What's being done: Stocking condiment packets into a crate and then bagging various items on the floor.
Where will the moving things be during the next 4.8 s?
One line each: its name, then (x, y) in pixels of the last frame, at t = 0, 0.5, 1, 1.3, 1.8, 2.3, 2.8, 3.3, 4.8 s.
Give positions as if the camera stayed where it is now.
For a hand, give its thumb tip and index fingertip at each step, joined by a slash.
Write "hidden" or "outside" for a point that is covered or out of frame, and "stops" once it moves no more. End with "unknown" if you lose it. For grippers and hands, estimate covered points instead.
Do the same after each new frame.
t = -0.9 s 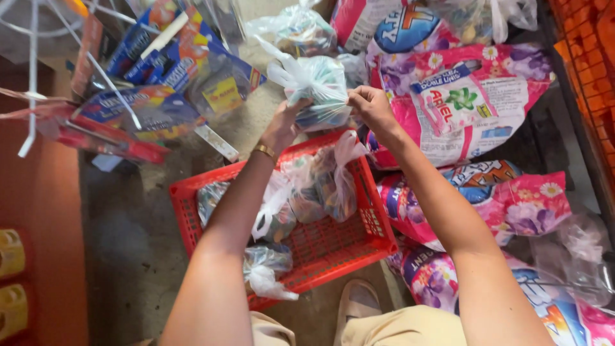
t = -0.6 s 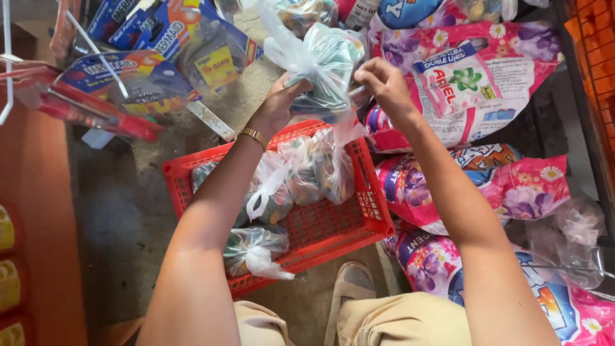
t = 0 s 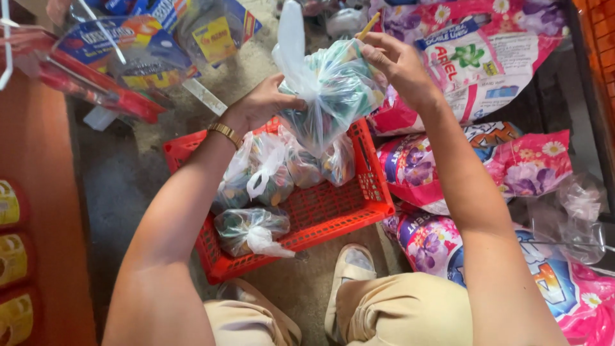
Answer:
knotted clear plastic bag of green packets: (333, 88) (330, 180) (318, 201) (320, 202) (318, 203) (317, 201) (304, 196) stops
left hand: (304, 102)/(307, 79) (314, 177)/(323, 150) (308, 202)/(309, 184) (300, 202)/(297, 191) (290, 195)/(291, 191) (294, 189)/(296, 187) (252, 157)/(249, 153) (251, 149)/(251, 145) (305, 95)/(298, 107)
right hand: (368, 51)/(362, 39) (365, 151)/(359, 146) (347, 185)/(342, 176) (348, 183)/(340, 180) (339, 189)/(338, 186) (338, 186)/(335, 181) (330, 174)/(327, 165) (286, 244)/(282, 240) (307, 72)/(328, 50)

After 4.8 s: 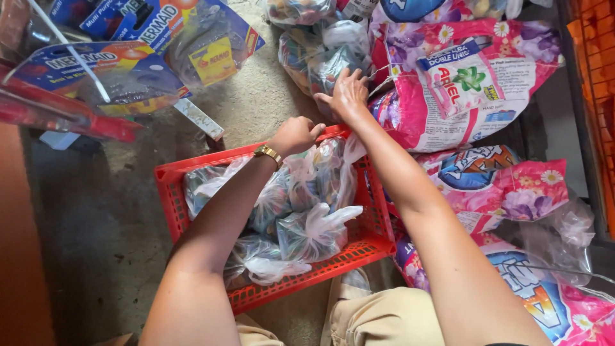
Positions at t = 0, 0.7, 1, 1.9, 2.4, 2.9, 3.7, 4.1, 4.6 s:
knotted clear plastic bag of green packets: (336, 67) (341, 64) (345, 102) (375, 195) (378, 233) (374, 233) stops
left hand: (323, 125)/(313, 136) (307, 83)/(311, 94) (318, 83)/(336, 88) (367, 203)/(362, 183) (373, 244)/(361, 216) (362, 241)/(352, 206) (345, 232)/(342, 209) (344, 234)/(346, 219) (318, 133)/(310, 129)
right hand: (319, 96)/(343, 74) (358, 65)/(369, 64) (379, 88)/(373, 81) (378, 169)/(378, 170) (383, 207)/(382, 205) (372, 227)/(364, 199) (366, 222)/(361, 213) (367, 209)/(361, 205) (348, 114)/(344, 110)

